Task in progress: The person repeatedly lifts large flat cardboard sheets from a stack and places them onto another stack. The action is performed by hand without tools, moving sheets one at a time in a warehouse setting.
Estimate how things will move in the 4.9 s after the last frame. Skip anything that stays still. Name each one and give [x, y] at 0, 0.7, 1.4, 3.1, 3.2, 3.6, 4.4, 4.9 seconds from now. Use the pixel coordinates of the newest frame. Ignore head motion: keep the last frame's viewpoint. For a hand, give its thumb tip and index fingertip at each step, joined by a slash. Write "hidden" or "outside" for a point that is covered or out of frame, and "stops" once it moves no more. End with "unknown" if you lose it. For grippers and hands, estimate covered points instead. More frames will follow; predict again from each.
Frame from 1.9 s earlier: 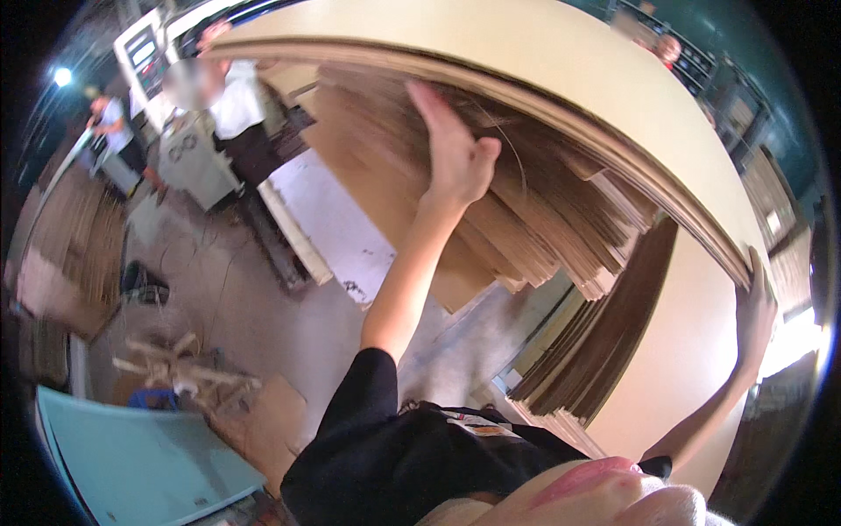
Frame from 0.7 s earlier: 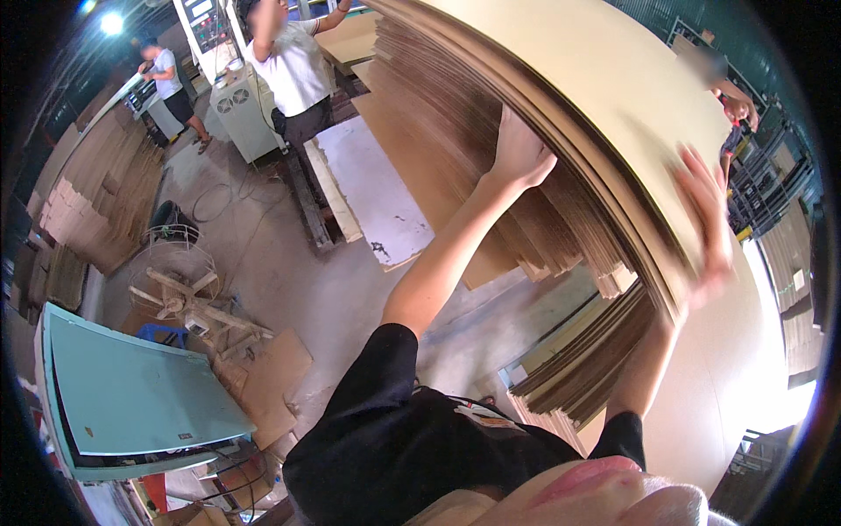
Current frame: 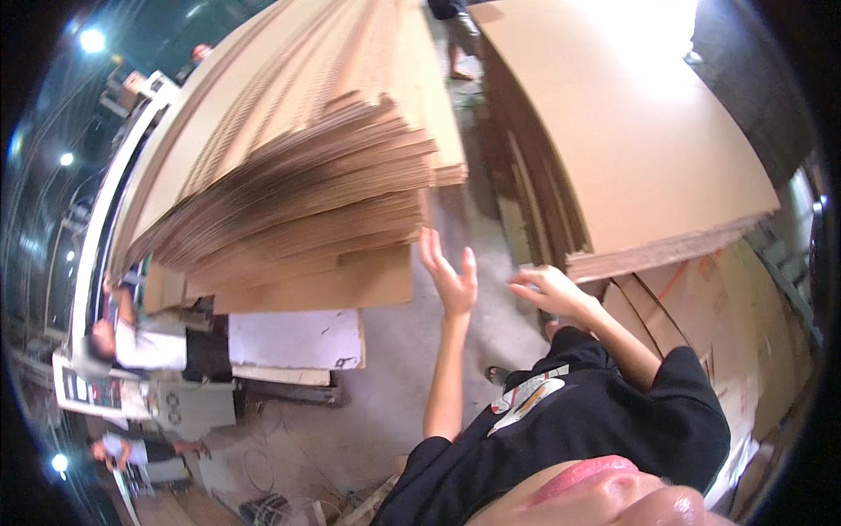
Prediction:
bundle of large cardboard sheets: [631, 112] [631, 112] [631, 112] [641, 107] [652, 90] [652, 90] [652, 82] [646, 80]
left hand: [469, 250]/[432, 231] [550, 225]/[544, 234] [575, 221]/[565, 228] [544, 187]/[539, 190] [545, 183]/[540, 185] [550, 154]/[544, 156] [580, 203]/[567, 191] [589, 201]/[577, 191]
right hand: [515, 292]/[516, 283] [629, 316]/[624, 326] [653, 309]/[645, 319] [680, 270]/[668, 276] [684, 269]/[672, 274] [746, 233]/[736, 232] [744, 203]/[745, 208] [736, 215]/[741, 212]

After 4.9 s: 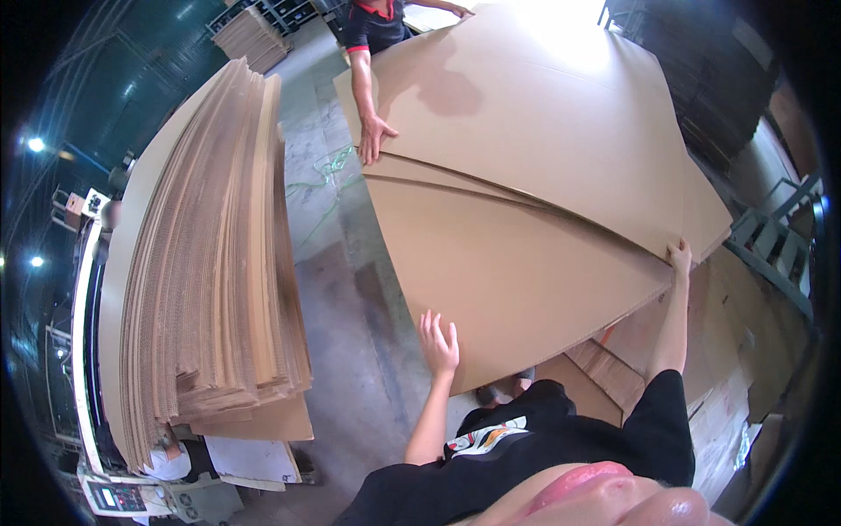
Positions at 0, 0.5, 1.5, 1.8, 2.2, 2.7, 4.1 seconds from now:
bundle of large cardboard sheets: [532, 112] [543, 113] [543, 113] [538, 122] [530, 119] [513, 145] [517, 125]
left hand: [452, 326]/[439, 316] [447, 324]/[435, 316] [575, 195]/[558, 180] [553, 196]/[521, 189] [545, 191]/[514, 190] [554, 268]/[555, 278] [601, 228]/[604, 234]
right hand: [671, 243]/[678, 235] [649, 310]/[656, 307] [677, 167]/[669, 170] [652, 148]/[657, 159] [651, 165]/[659, 173] [648, 194]/[648, 203] [660, 216]/[651, 217]

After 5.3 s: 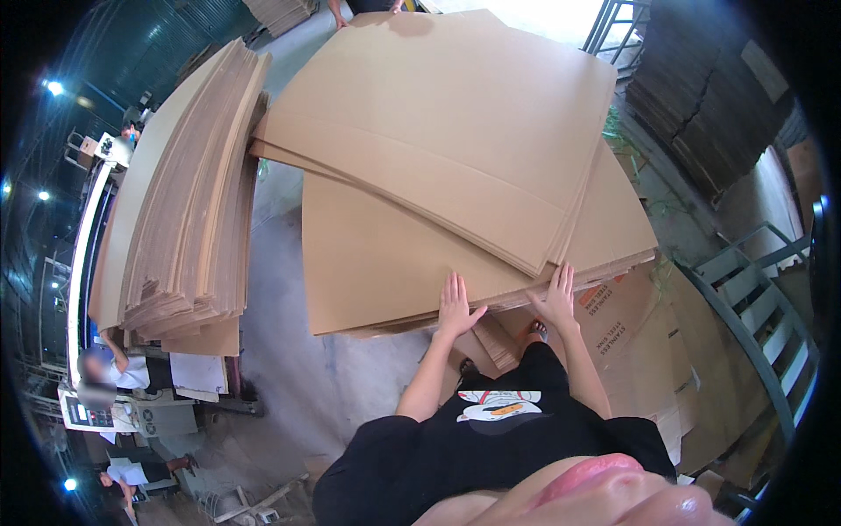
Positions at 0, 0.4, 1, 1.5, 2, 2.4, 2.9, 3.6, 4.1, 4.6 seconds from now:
bundle of large cardboard sheets: [447, 118] [447, 118] [460, 101] [488, 92] [465, 146] [460, 150] [459, 135] [201, 124] [118, 217] [115, 258]
left hand: [487, 310]/[458, 278] [481, 308]/[447, 281] [458, 234]/[476, 243] [453, 254]/[461, 259] [411, 322]/[424, 319] [418, 324]/[430, 321] [369, 310]/[384, 308] [275, 221]/[284, 209] [132, 246]/[136, 254] [243, 284]/[256, 278]
right hand: [529, 300]/[563, 269] [550, 290]/[553, 282] [569, 226]/[566, 232] [556, 235]/[557, 231] [526, 330]/[512, 332] [580, 301]/[569, 305] [538, 287]/[543, 276] [132, 192]/[118, 138] [373, 289]/[395, 262] [381, 291]/[399, 262]

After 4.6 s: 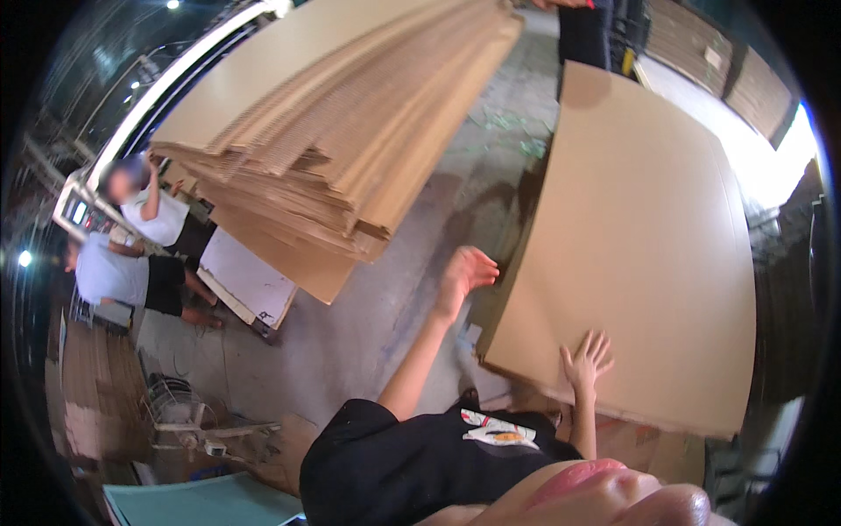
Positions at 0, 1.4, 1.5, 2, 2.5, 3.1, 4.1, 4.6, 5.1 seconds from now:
bundle of large cardboard sheets: [637, 237] [637, 237] [637, 237] [637, 237] [651, 268] [651, 265] [637, 278] [646, 268] [659, 258]
left hand: [460, 258]/[475, 260] [518, 334]/[504, 321] [517, 334]/[505, 320] [512, 334]/[504, 321] [503, 332]/[497, 322] [491, 334]/[484, 325] [511, 362]/[513, 332] [510, 355]/[510, 334] [510, 334]/[509, 326]
right hand: [562, 350]/[592, 333] [579, 424]/[578, 428] [580, 422]/[579, 427] [572, 427]/[568, 432] [582, 437]/[573, 440] [586, 410]/[580, 406] [575, 384]/[564, 381] [571, 385]/[559, 377] [575, 390]/[563, 386]

